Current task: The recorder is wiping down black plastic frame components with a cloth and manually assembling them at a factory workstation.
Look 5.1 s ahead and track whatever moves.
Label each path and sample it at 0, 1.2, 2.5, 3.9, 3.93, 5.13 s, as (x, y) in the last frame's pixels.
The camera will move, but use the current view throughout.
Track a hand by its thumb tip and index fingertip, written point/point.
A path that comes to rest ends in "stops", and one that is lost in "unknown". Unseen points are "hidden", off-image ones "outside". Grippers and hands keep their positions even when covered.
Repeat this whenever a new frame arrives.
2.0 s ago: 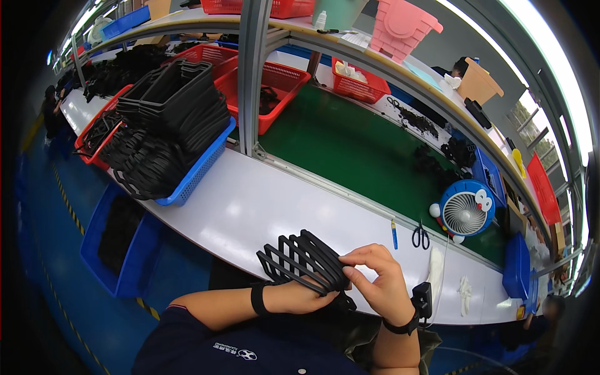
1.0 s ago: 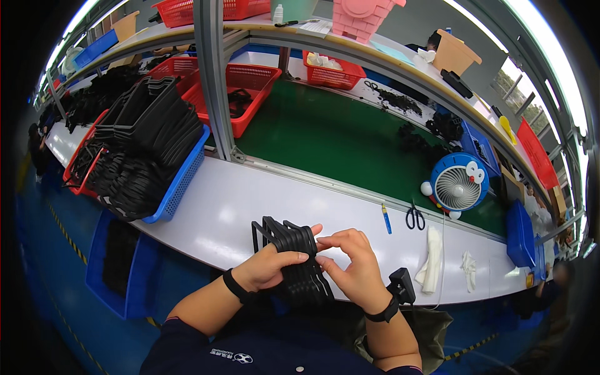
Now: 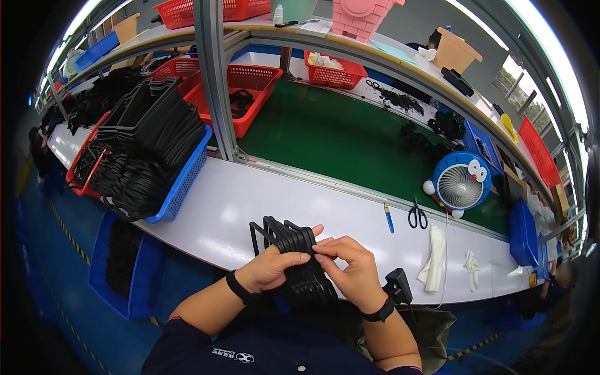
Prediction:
left hand: (307, 258)/(319, 230) (303, 243)/(314, 225) (302, 246)/(314, 227) (302, 253)/(312, 226) (302, 253)/(312, 226) (270, 215)/(313, 218)

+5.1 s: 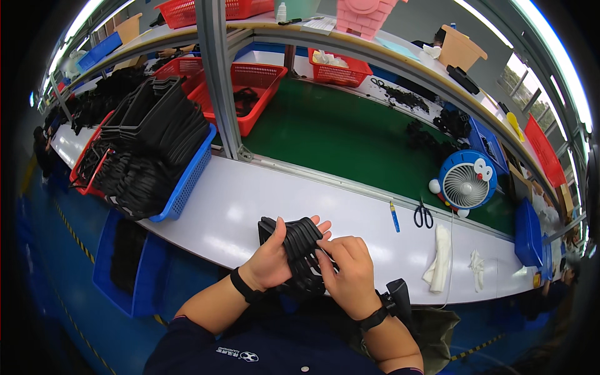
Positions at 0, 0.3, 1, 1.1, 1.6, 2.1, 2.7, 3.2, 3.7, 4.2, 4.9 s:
left hand: (276, 214)/(319, 217) (287, 224)/(321, 221) (273, 216)/(315, 214) (272, 215)/(314, 214) (278, 220)/(316, 216) (276, 220)/(315, 216) (272, 219)/(314, 214) (270, 216)/(314, 214) (275, 226)/(321, 222) (275, 235)/(328, 240) (279, 234)/(327, 242)
right hand: (321, 254)/(323, 246) (318, 247)/(321, 241) (328, 250)/(329, 247) (322, 251)/(322, 247) (313, 255)/(313, 249) (316, 254)/(315, 247) (317, 262)/(319, 257) (312, 267)/(310, 258) (312, 251)/(304, 234) (309, 261)/(302, 242) (293, 278)/(293, 252)

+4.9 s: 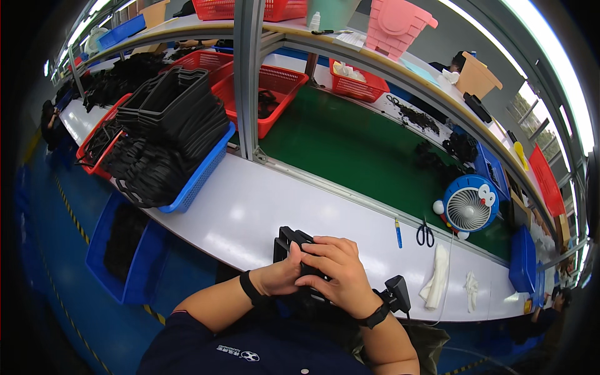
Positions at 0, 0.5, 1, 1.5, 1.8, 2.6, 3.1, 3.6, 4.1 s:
stack of black plastic frames: (304, 262) (309, 264) (309, 259) (311, 254) (312, 252) (307, 254) stops
left hand: (290, 239)/(334, 251) (292, 233)/(340, 248) (288, 223)/(338, 237) (281, 211)/(332, 221) (283, 211)/(332, 221) (311, 265)/(330, 226) (313, 270)/(331, 228) (300, 252)/(320, 218) (296, 230)/(315, 214)
right hand: (300, 283)/(304, 258) (323, 272)/(327, 261) (324, 283)/(329, 279) (316, 288)/(315, 273) (318, 281)/(315, 266) (317, 273)/(316, 267) (314, 275)/(316, 273) (355, 269)/(357, 271) (334, 278)/(342, 252)

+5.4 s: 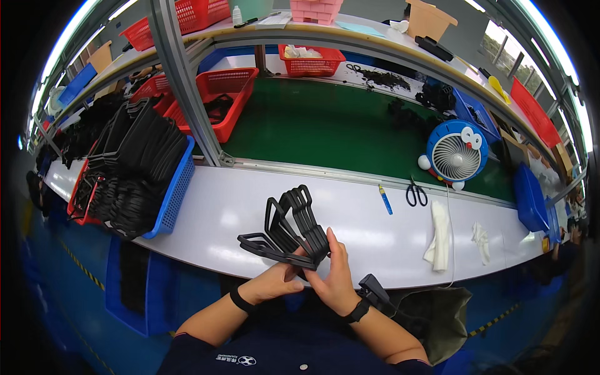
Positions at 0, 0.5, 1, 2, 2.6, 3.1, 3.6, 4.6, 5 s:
stack of black plastic frames: (291, 231) (290, 236) (284, 243) (287, 245) (283, 246) (284, 245) (287, 246) (281, 242) (280, 244)
left hand: (302, 288)/(313, 243) (277, 227)/(321, 221) (248, 199)/(308, 205) (268, 222)/(310, 211) (265, 239)/(311, 217) (289, 243)/(303, 213) (289, 246)/(303, 212) (279, 233)/(297, 204) (273, 223)/(294, 200)
right hand: (305, 270)/(330, 229) (314, 262)/(326, 209) (302, 334)/(291, 301) (299, 254)/(303, 246) (299, 257)/(304, 251) (302, 255)/(305, 241) (301, 255)/(305, 238) (286, 295)/(283, 257) (297, 276)/(292, 258)

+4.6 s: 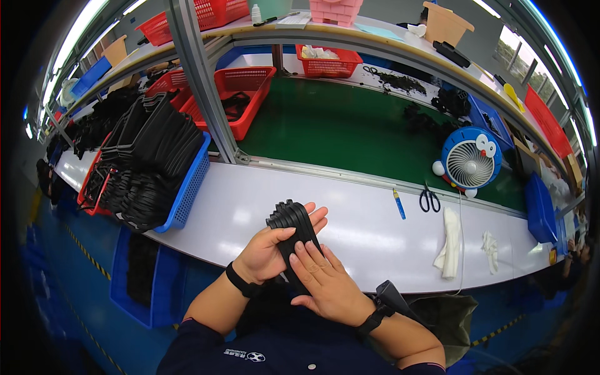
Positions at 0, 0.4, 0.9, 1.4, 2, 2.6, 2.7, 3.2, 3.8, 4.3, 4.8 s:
stack of black plastic frames: (295, 242) (295, 244) (296, 242) (295, 235) (284, 219) (279, 217) (275, 218) (291, 229) (325, 245) (296, 230) (285, 269)
left hand: (294, 233)/(313, 206) (289, 223)/(310, 201) (290, 216)/(319, 208) (268, 196)/(302, 193) (299, 252)/(313, 242) (244, 196)/(299, 190) (231, 187)/(285, 179) (306, 238)/(323, 218) (308, 267)/(306, 245) (272, 236)/(272, 217) (265, 263)/(259, 249)
right hand: (298, 295)/(297, 257) (310, 277)/(307, 259) (306, 273)/(301, 243) (342, 259)/(363, 229) (302, 260)/(305, 224) (303, 304)/(300, 279) (318, 307)/(314, 294) (322, 233)/(344, 185) (341, 244)/(348, 198) (325, 244)/(329, 195) (301, 264)/(308, 246)

